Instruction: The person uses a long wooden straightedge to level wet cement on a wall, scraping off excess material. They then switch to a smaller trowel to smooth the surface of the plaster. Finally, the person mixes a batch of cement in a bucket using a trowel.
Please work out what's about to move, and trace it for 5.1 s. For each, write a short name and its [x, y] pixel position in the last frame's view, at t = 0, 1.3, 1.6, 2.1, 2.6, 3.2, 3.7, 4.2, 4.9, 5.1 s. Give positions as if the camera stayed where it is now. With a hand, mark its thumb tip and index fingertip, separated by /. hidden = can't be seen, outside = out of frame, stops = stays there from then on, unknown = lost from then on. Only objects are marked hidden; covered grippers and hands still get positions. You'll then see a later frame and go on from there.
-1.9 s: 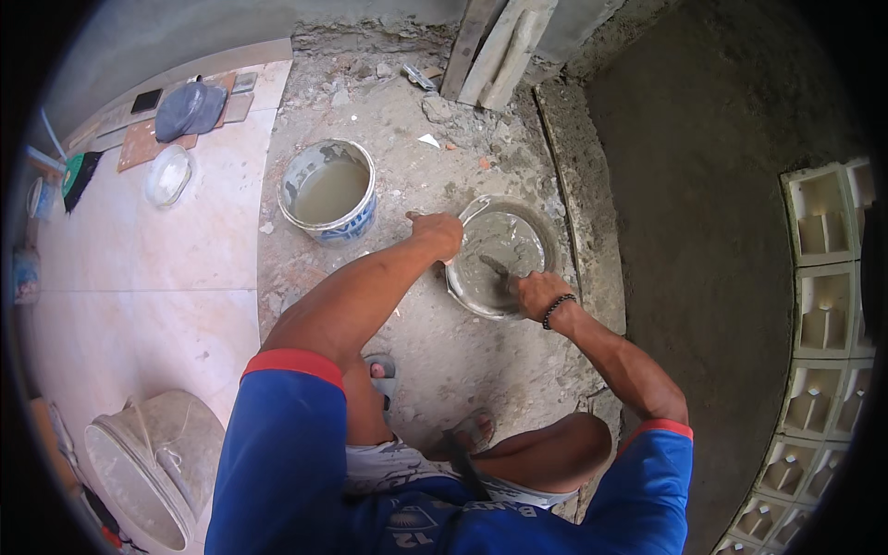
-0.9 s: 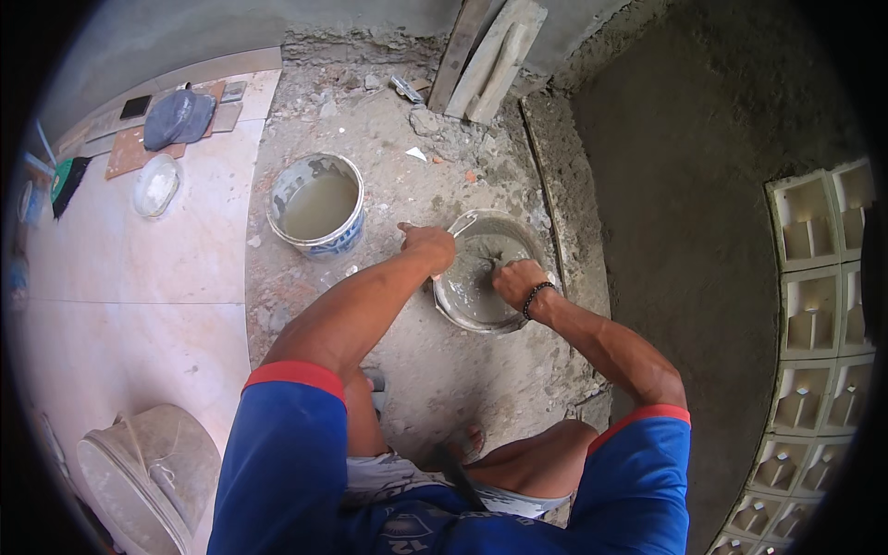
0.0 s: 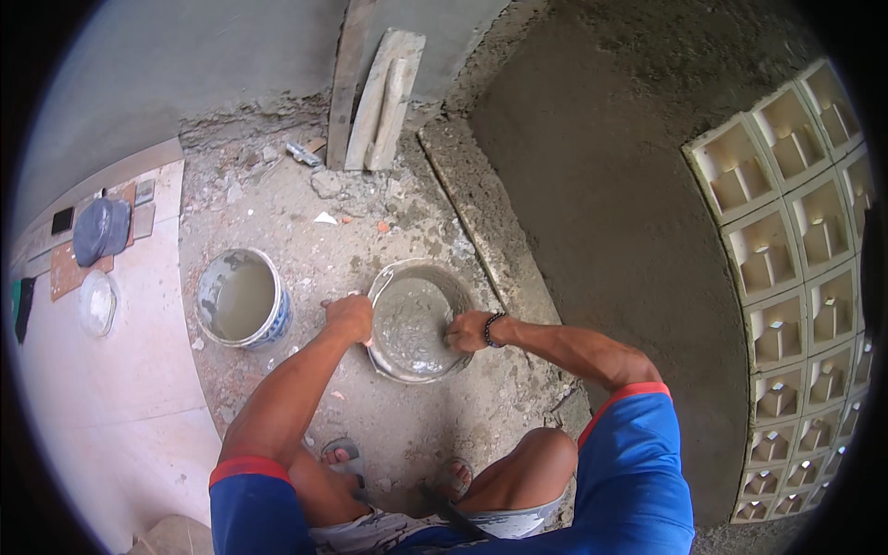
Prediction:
metal trowel with wooden handle: [450, 334] [460, 319] [432, 289] [446, 297] [448, 309] [445, 347] [458, 342] [451, 315] [457, 306] [446, 271]
right hand: [454, 343]/[456, 340] [489, 325]/[484, 320] [449, 291]/[451, 289] [478, 297]/[474, 293] [467, 322]/[469, 319] [445, 351]/[442, 353] [468, 348]/[464, 340] [468, 328]/[464, 324] [482, 311]/[482, 311] [472, 283]/[469, 281]

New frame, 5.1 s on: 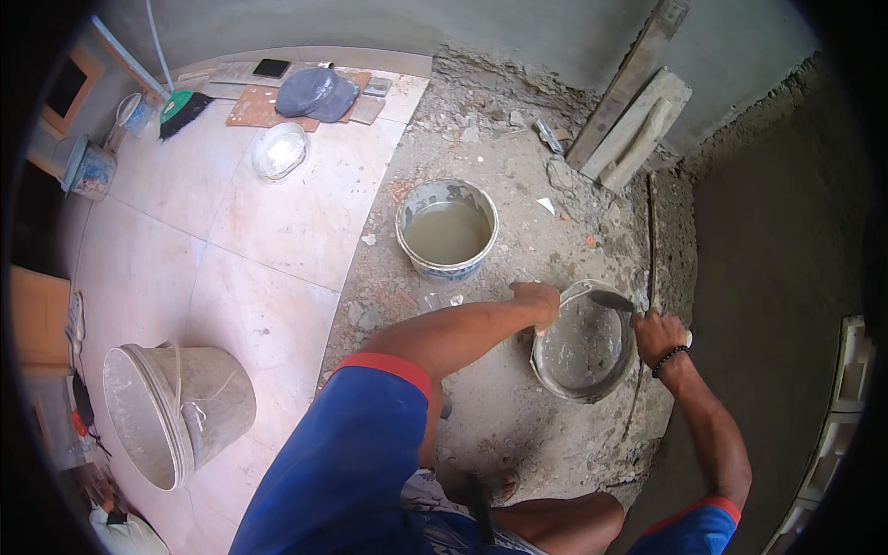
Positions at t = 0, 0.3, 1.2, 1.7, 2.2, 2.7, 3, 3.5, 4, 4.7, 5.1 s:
metal trowel with wooden handle: [627, 309] [611, 342] [591, 384] [616, 349] [600, 342] [618, 335] [585, 354] [602, 358] [599, 345] [582, 356] [610, 353]
left hand: [539, 333]/[540, 310] [540, 332]/[541, 311] [534, 331]/[533, 306] [531, 333]/[530, 309] [527, 329]/[527, 305] [525, 331]/[523, 300] [527, 329]/[522, 296] [528, 329]/[523, 295] [528, 325]/[523, 294] [530, 327]/[528, 295] [529, 327]/[526, 302]
right hand: [642, 333]/[640, 329] [624, 350]/[625, 350] [590, 378]/[586, 374] [625, 380]/[624, 363] [609, 374]/[606, 364] [623, 349]/[623, 350] [586, 366]/[585, 357] [606, 377]/[605, 370] [599, 364]/[599, 364] [582, 366]/[580, 359] [621, 381]/[625, 369]

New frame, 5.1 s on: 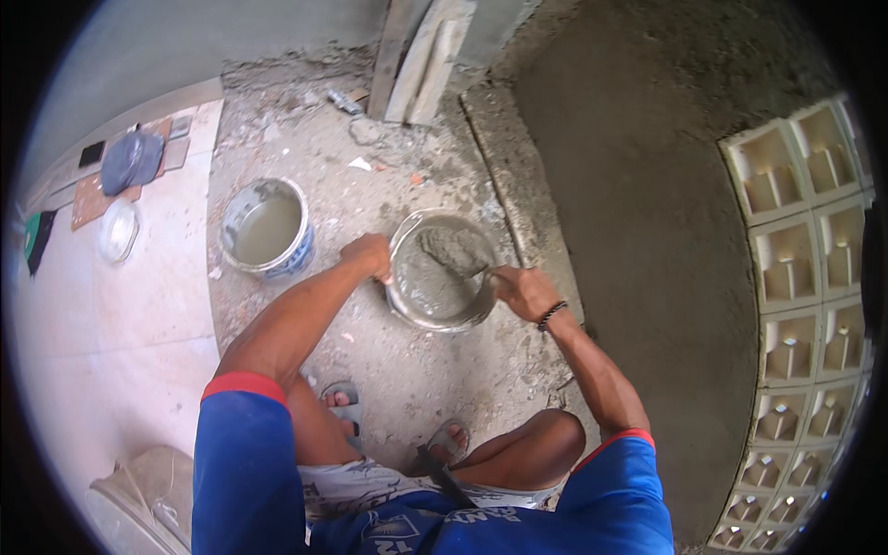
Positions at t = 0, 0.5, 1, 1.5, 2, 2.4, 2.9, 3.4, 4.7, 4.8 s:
metal trowel with wooden handle: [475, 268] [467, 288] [466, 228] [454, 257] [478, 261] [477, 305] [483, 294] [464, 268] [463, 266] [442, 267]
right hand: [499, 288]/[498, 276] [488, 294]/[485, 294] [485, 231]/[488, 236] [485, 261]/[485, 256] [496, 269]/[501, 268] [468, 312]/[477, 313] [492, 290]/[490, 300] [484, 287]/[479, 277] [478, 285]/[479, 286] [468, 295]/[471, 296]

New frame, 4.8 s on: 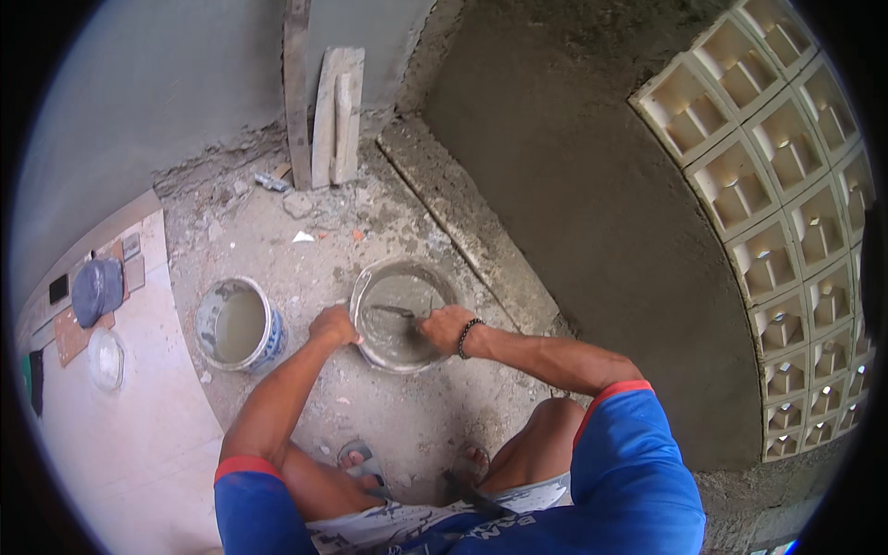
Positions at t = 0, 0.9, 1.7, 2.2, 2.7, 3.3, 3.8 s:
metal trowel with wooden handle: [408, 315] [434, 299] [432, 267] [434, 300] [433, 282] [451, 304] [411, 298]
cement mixing bucket: [404, 314] [402, 302] [396, 302] [402, 303] [404, 297] [404, 298] [395, 293]
left hand: [361, 343]/[345, 323] [351, 286]/[347, 282] [407, 350]/[368, 365] [435, 338]/[415, 343] [423, 336]/[408, 336] [420, 335]/[399, 335] [401, 333]/[383, 326]
right hand: [439, 333]/[443, 333] [458, 303]/[461, 305] [466, 275]/[464, 277] [456, 302]/[459, 301] [450, 296]/[458, 292] [450, 311]/[450, 305] [437, 313]/[436, 308]

